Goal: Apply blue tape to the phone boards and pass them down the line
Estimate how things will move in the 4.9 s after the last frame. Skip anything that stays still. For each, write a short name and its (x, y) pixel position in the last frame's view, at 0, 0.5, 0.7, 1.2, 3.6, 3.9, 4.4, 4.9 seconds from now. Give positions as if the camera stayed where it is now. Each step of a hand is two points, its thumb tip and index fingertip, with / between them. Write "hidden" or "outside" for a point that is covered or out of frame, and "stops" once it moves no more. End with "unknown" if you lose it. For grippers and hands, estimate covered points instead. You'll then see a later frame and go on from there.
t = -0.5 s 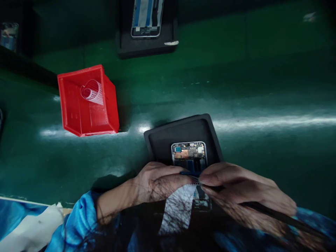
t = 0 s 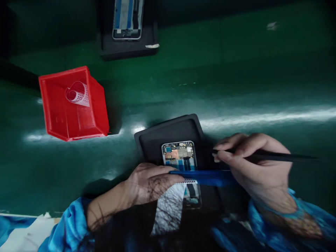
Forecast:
long black tweezers: (260, 155) (251, 158) (250, 159) (249, 162) hidden (259, 188) (243, 150) (246, 151)
left hand: (168, 185)/(181, 179) (164, 184)/(181, 178) (166, 186)/(180, 178) (166, 184)/(180, 178) (175, 183)/(181, 177) (175, 184)/(182, 178) (171, 187)/(182, 181) (169, 188)/(183, 182)
right hand: (220, 158)/(237, 162) (211, 155)/(225, 162) (209, 155)/(221, 163) (207, 157)/(219, 165) unknown

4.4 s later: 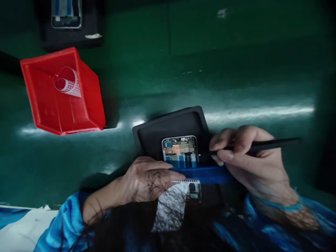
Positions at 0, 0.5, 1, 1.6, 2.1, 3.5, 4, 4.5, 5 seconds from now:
black tray with phone board: (176, 157) (176, 157) (176, 157) (176, 157) (176, 157) (179, 73) hidden hidden hidden
black tray with yellow-tagged phone board: hidden hidden hidden hidden hidden outside outside (333, 143) (164, 147)
blue tape sheet and white sticker strip: (173, 200) (173, 199) (171, 200) (171, 200) (169, 199) (166, 205) (162, 189) (160, 182) (168, 224)
long black tweezers: (253, 147) (255, 147) (249, 147) (248, 153) (243, 160) (196, 132) (232, 68) outside (199, 152)
left hand: (171, 183)/(182, 178) (168, 185)/(183, 179) (168, 193)/(178, 178) (169, 196)/(179, 177) (170, 187)/(182, 177) (164, 184)/(167, 181) (153, 167)/(156, 166) (158, 168)/(162, 167) (170, 203)/(172, 191)
right hand: (227, 155)/(239, 155) (211, 145)/(227, 151) (205, 139)/(219, 149) (202, 144)/(212, 152) (201, 149)/(210, 157) (183, 120)/(180, 109) (250, 36)/(249, 30) outside (202, 145)/(200, 138)

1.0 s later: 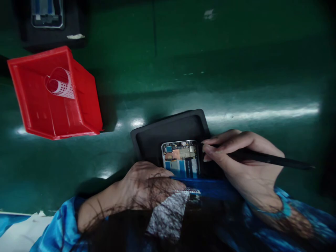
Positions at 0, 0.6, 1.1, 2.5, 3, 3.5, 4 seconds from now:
black tray with phone board: (176, 161) (176, 161) (176, 161) (181, 77) hidden hidden hidden
black tray with yellow-tagged phone board: hidden hidden hidden outside outside outside (164, 151)
blue tape sheet and white sticker strip: (171, 209) (170, 210) (169, 209) (165, 214) (161, 197) (159, 190) (167, 237)
long black tweezers: (256, 156) (254, 163) (249, 170) (197, 137) (236, 70) outside (200, 157)
left hand: (167, 201)/(178, 186) (169, 205)/(180, 186) (170, 195)/(182, 185) (163, 193)/(167, 190) (152, 175)/(155, 174) (157, 177)/(161, 175) (170, 216)/(172, 201)
right hand: (207, 146)/(222, 157) (204, 150)/(214, 160) (203, 156)/(212, 165) (183, 124)/(181, 113) (255, 36)/(254, 30) outside (203, 149)/(201, 142)

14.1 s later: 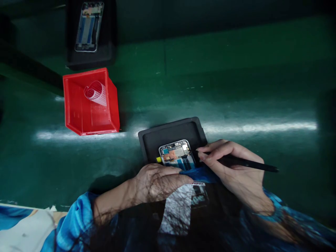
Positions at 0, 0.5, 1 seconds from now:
long black tweezers: (238, 161) (246, 166) (238, 164)
right hand: (203, 155)/(211, 163) (206, 158)/(218, 167) (203, 157)/(210, 165)

